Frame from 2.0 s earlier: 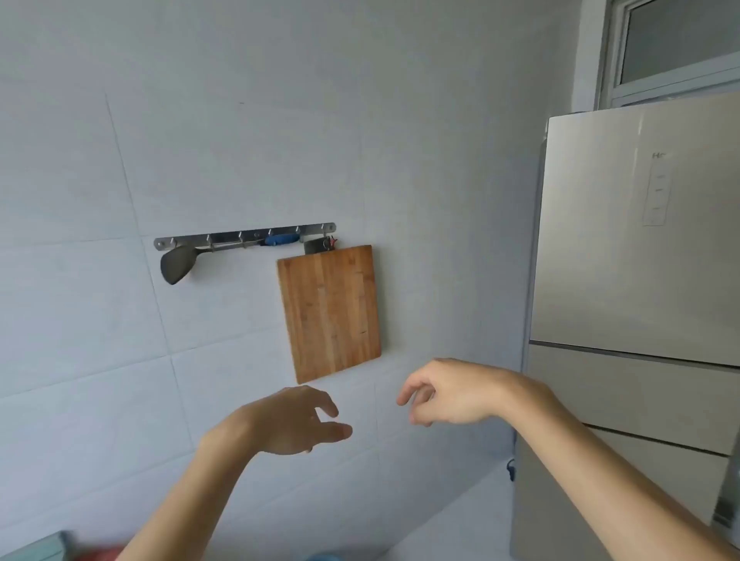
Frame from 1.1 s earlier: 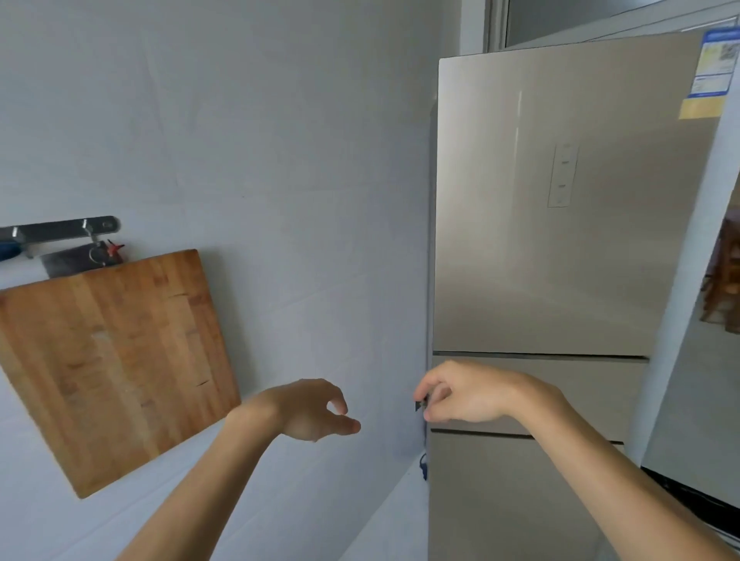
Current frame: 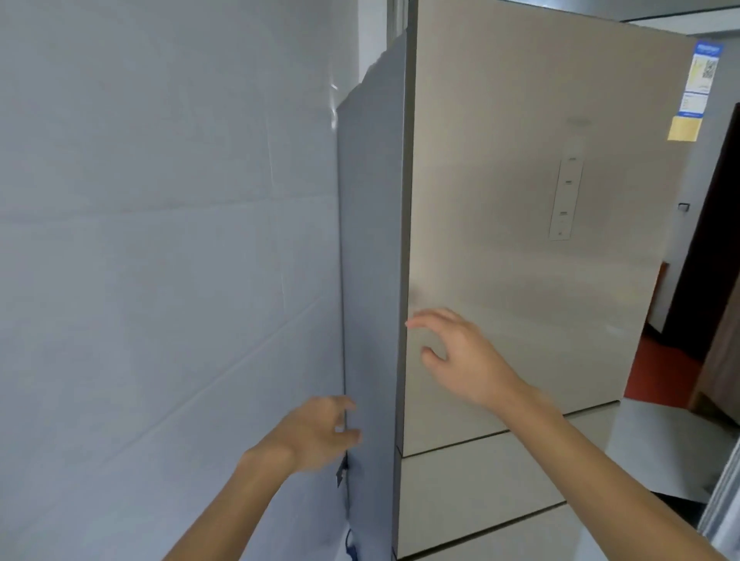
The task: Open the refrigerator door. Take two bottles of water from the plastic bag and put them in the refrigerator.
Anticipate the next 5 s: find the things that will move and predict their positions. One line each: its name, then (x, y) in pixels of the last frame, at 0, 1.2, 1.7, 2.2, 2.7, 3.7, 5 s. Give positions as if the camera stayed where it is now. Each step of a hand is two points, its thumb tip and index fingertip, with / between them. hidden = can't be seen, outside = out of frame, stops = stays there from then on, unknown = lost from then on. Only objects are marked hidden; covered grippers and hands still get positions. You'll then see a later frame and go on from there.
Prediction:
upper refrigerator door: (538, 237) (690, 272) outside outside outside outside hidden
left hand: (362, 430)/(356, 406) outside/(663, 550) outside outside outside outside unknown
right hand: (428, 352)/(409, 324) (701, 364)/outside outside outside outside unknown

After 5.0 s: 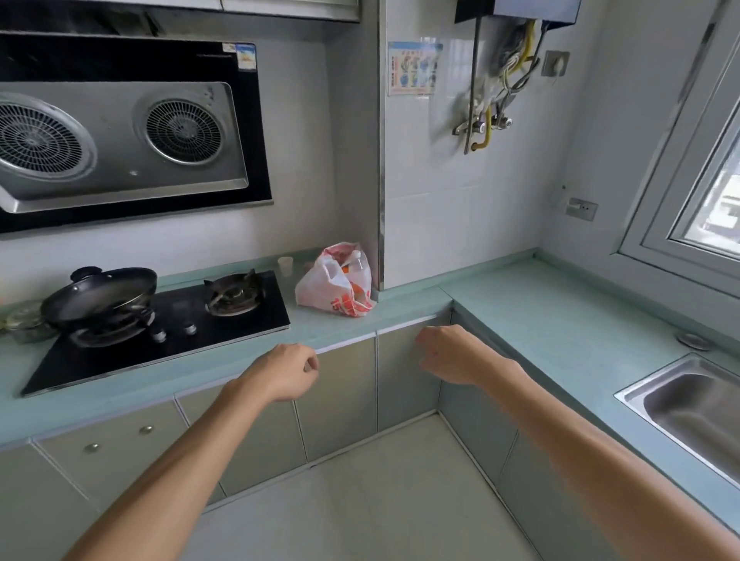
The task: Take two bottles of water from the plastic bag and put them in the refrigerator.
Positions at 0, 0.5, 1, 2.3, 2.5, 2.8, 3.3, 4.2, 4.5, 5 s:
red-capped water bottle: hidden hidden hidden (319, 244) (319, 244) (317, 243) (328, 255) (317, 201) (323, 200) (361, 192)
white-capped water bottle: hidden hidden (359, 267) (359, 267) (358, 267) (357, 268) (355, 269) (355, 235) (360, 232) (374, 227)
left hand: (313, 366)/(317, 367) (300, 288)/(303, 288) (316, 271)/(324, 273) (312, 251)/(305, 259) (321, 249)/(322, 247) (320, 259)/(320, 244) (329, 272)/(330, 257) (319, 205)/(313, 204) (319, 205)/(321, 206) (351, 206)/(366, 214)
right hand: (428, 358)/(420, 345) (374, 278)/(370, 269) (362, 270)/(360, 264) (360, 261)/(351, 258) (353, 254)/(343, 255) (345, 262)/(342, 256) (346, 264)/(351, 258) (347, 230)/(360, 221) (354, 222)/(367, 214) (367, 214)/(383, 211)

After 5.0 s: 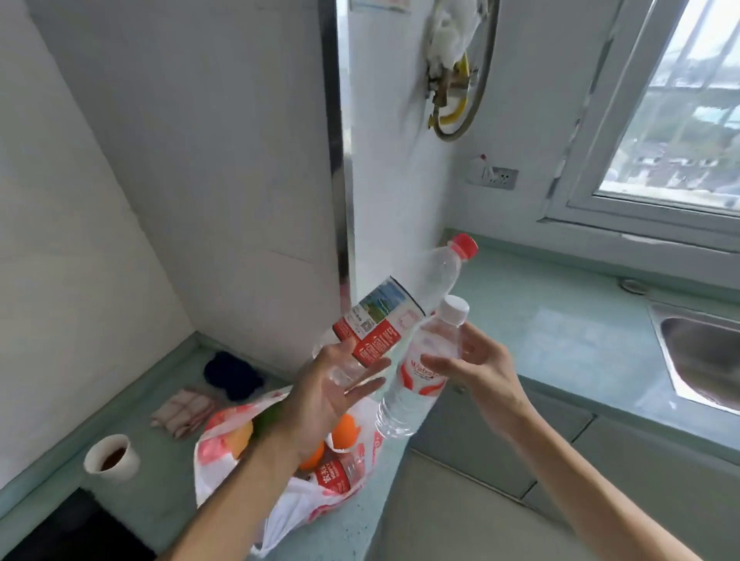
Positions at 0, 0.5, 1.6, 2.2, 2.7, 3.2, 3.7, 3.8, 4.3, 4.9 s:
red-capped water bottle: (387, 312) outside hidden hidden hidden hidden hidden hidden hidden hidden
white-capped water bottle: (421, 368) outside hidden hidden hidden hidden hidden hidden hidden hidden
left hand: (354, 349)/(365, 333) outside unknown
right hand: (428, 364)/(427, 323) outside unknown

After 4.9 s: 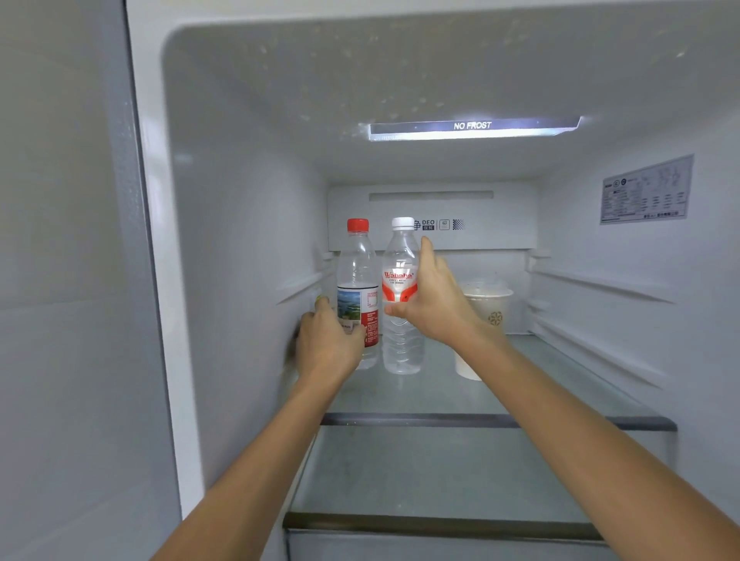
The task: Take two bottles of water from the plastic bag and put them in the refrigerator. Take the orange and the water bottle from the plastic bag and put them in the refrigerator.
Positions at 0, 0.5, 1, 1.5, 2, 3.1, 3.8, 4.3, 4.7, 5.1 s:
left hand: (359, 323)/(330, 302) (370, 357)/(367, 347) (450, 491)/(460, 476) unknown
right hand: (384, 309)/(420, 235) (470, 357)/(463, 310) outside/(709, 552) unknown

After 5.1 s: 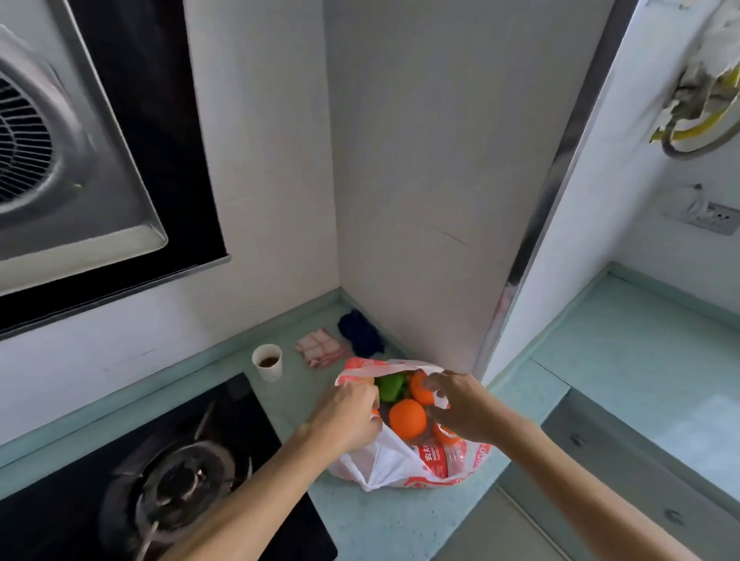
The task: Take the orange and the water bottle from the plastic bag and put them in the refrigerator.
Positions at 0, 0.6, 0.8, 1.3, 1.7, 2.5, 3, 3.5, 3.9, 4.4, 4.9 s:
white and red plastic bag: (407, 428) (405, 425) (408, 416) (395, 408) (402, 433) (405, 428) (394, 432) stops
red-capped water bottle: (434, 458) (434, 458) (434, 458) (434, 458) (434, 458) (423, 434) (430, 432) (431, 448) (444, 436) (435, 415) (537, 531)
orange: (447, 431) (447, 431) (447, 431) (447, 431) (447, 431) (440, 419) (432, 403) (425, 411) (445, 398) (508, 420) outside
left hand: (375, 410)/(376, 398) (400, 427)/(392, 437) (390, 389)/(382, 396) (338, 392)/(346, 391) (378, 440)/(394, 427) (414, 440)/(411, 387) (423, 421)/(399, 407) (372, 434)/(385, 407) (430, 423)/(415, 405) (446, 374)/(434, 366) (574, 441)/(576, 465)
right hand: (433, 408)/(419, 389) (468, 408)/(465, 408) (436, 375)/(460, 392) (428, 358)/(429, 364) (435, 433)/(423, 430) (433, 422)/(429, 385) (426, 412)/(422, 387) (433, 411)/(420, 391) (450, 397)/(436, 377) (516, 421)/(509, 393) outside

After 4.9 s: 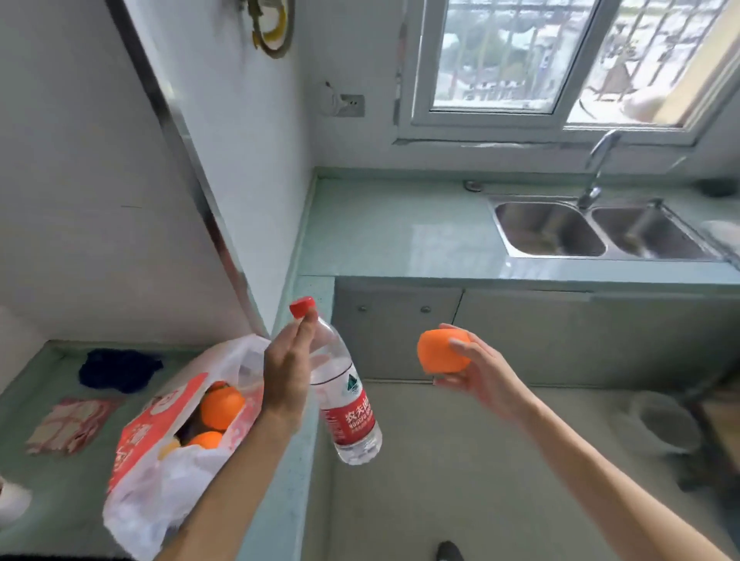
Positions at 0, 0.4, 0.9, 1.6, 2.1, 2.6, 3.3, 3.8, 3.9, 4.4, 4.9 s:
red-capped water bottle: (339, 387) (569, 429) outside hidden hidden hidden hidden hidden hidden hidden hidden
orange: (444, 352) outside outside hidden hidden hidden hidden hidden hidden hidden hidden
left hand: (314, 311)/(328, 326) (601, 346)/(586, 360) outside unknown
right hand: (450, 347)/(435, 330) outside/(684, 416) outside unknown

